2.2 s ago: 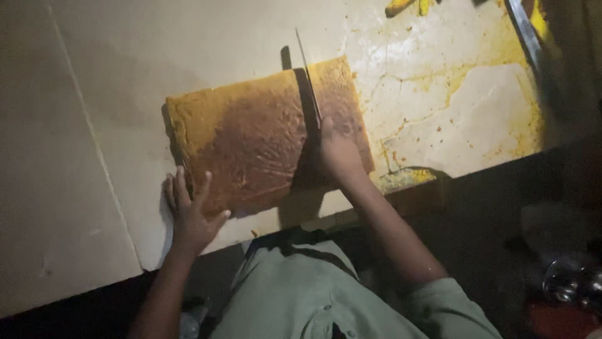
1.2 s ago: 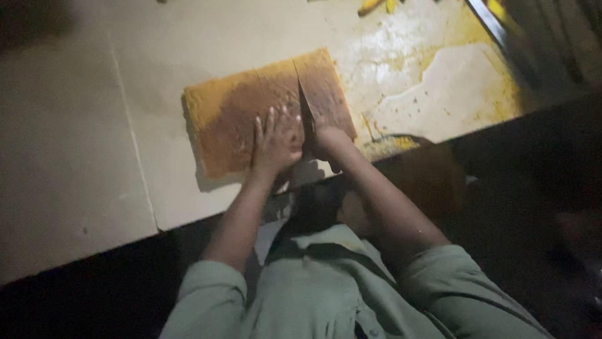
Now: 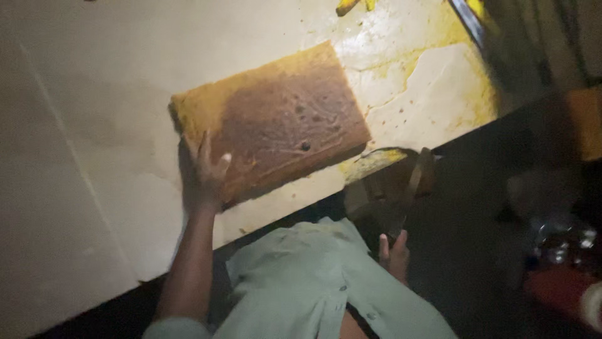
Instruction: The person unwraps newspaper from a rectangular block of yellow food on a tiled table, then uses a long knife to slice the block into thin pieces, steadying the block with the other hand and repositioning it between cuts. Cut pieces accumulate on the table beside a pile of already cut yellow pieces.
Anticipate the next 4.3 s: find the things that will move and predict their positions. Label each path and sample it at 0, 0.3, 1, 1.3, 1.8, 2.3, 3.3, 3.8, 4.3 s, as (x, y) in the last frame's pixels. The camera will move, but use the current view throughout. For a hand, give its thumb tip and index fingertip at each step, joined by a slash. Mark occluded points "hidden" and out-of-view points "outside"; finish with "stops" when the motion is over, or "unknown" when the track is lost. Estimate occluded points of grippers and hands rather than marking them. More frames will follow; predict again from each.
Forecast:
long knife: (412, 193) (409, 146) (299, 200) (154, 173) outside (239, 106) (306, 108) (313, 136) (296, 158)
large brown-topped yellow cake slab: (273, 122) (360, 60) (424, 59) stops
narrow brown-topped cake loaf: hidden hidden hidden hidden hidden hidden (239, 187) (250, 189) (246, 198)
left hand: (231, 158)/(206, 133) (327, 91)/(307, 68) (214, 262)/(190, 267) (156, 226)/(122, 235) (67, 173)/(35, 178) (165, 141)/(139, 123) (229, 207)/(190, 199) (301, 164)/(280, 138) (292, 173)/(280, 149)
right hand: (382, 237)/(394, 233) (412, 187)/(416, 176) (331, 168)/(312, 166) (213, 153)/(192, 145) outside (281, 137)/(280, 119) (330, 159)/(324, 149) (335, 192)/(337, 171) (320, 205)/(322, 187)

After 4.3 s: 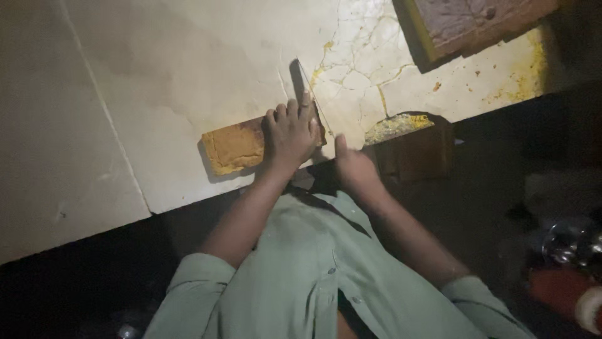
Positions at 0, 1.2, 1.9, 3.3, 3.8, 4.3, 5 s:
long knife: (318, 108) (365, 143) (296, 94) (313, 121) (297, 149) (360, 39) (326, 123)
narrow brown-topped cake loaf: (262, 141) (263, 140) (248, 102) (249, 99) (179, 8) (180, 22) (262, 141)
yellow cake trimming: hidden (321, 31) hidden hidden outside hidden hidden
left hand: (313, 121)/(304, 92) (313, 106)/(307, 86) (261, 115)/(242, 80) (279, 152)/(286, 137) (202, 58)/(184, 27) (227, 35)/outside (304, 151)/(292, 104)
right hand: (337, 161)/(341, 143) (372, 196)/(379, 184) (309, 155)/(314, 140) (319, 179)/(324, 164) (351, 140)/(347, 128) (375, 84)/(383, 87) (353, 179)/(355, 167)

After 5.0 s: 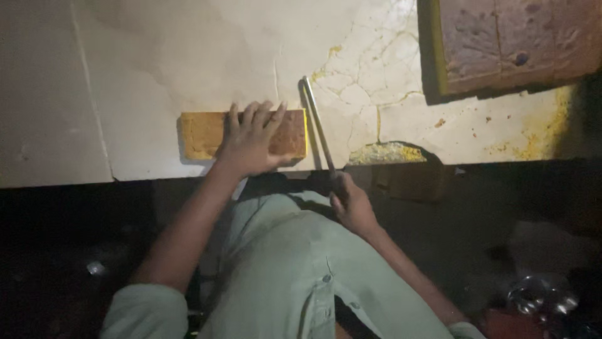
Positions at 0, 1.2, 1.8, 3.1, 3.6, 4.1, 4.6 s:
long knife: (321, 130) (309, 97) (309, 105) (299, 122) (306, 165) (283, 115) (278, 82)
left hand: (286, 156)/(284, 105) (300, 125)/(294, 91) (296, 125)/(288, 92) (287, 125)/(277, 92) (283, 127)/(274, 93) (279, 124)/(273, 92) (272, 121)/(265, 92)
right hand: (333, 194)/(338, 182) (300, 167)/(320, 142) (313, 181)/(324, 152) (301, 192)/(316, 165) (310, 200)/(315, 213) (279, 189)/(297, 160) (280, 167)/(289, 132)

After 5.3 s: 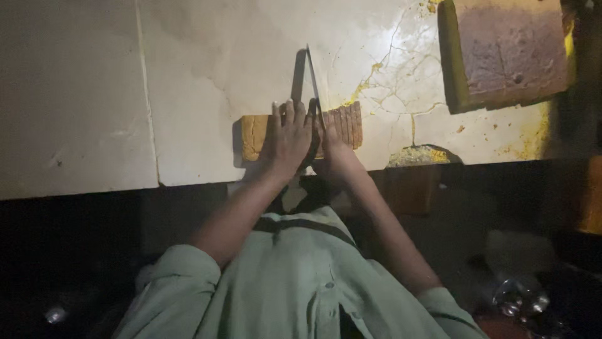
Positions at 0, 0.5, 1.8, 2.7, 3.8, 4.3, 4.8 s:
long knife: (316, 89) (319, 121) (313, 122) (300, 115) (299, 114) (304, 167) (287, 113)
left hand: (314, 129)/(309, 103) (315, 131)/(308, 102) (307, 131)/(298, 102) (297, 131)/(291, 105) (292, 126)/(283, 98) (288, 130)/(280, 101) (287, 131)/(282, 105)
right hand: (316, 165)/(330, 139) (320, 189)/(330, 159) (317, 193)/(325, 165) (308, 186)/(317, 156) (306, 154)/(306, 166) (305, 211)/(314, 194) (296, 180)/(302, 168)

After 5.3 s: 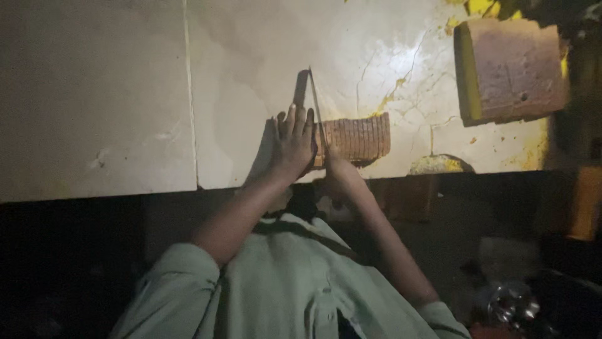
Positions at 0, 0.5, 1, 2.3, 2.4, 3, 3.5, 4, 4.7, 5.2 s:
long knife: (319, 115) (316, 148) (323, 178) (316, 177) (310, 163) (312, 173) (296, 134) (293, 108) (295, 110) (285, 127)
left hand: (314, 138)/(310, 110) (313, 142)/(307, 113) (309, 143)/(303, 115) (300, 140)/(295, 113) (301, 140)/(294, 111) (297, 142)/(290, 111) (294, 138)/(287, 109) (293, 136)/(286, 106) (285, 135)/(274, 107) (282, 141)/(275, 113)
right hand: (317, 181)/(329, 152) (327, 202)/(333, 190) (319, 223)/(329, 204) (311, 238)/(324, 202) (314, 228)/(324, 200) (311, 214)/(317, 204) (300, 191)/(307, 186) (287, 179)/(299, 153) (293, 179)/(305, 158) (279, 199)/(294, 180)

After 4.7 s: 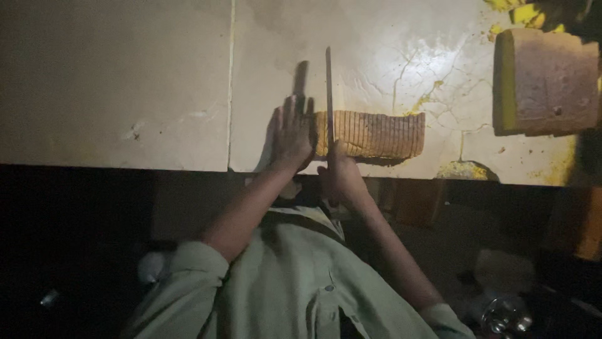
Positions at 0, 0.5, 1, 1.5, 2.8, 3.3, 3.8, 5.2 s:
long knife: (330, 102) (321, 118) (316, 114) (404, 158) (157, 26) outside (124, 8) (500, 220)
narrow brown-topped cake loaf: (363, 135) (363, 135) (363, 135) (363, 135) (113, 66) outside outside hidden
thin yellow cake end slice: hidden hidden (306, 133) (269, 111) (442, 3) stops
left hand: (317, 127)/(310, 97) (314, 132)/(311, 103) (308, 126)/(299, 100) (282, 138)/(283, 107) (110, 121)/(61, 97) outside outside (495, 138)/(507, 126)
right hand: (320, 172)/(335, 152) (308, 191)/(323, 173) (307, 181)/(322, 162) (382, 203)/(393, 191) (203, 96)/(190, 76) outside (175, 59)/(170, 63) (476, 244)/(477, 247)

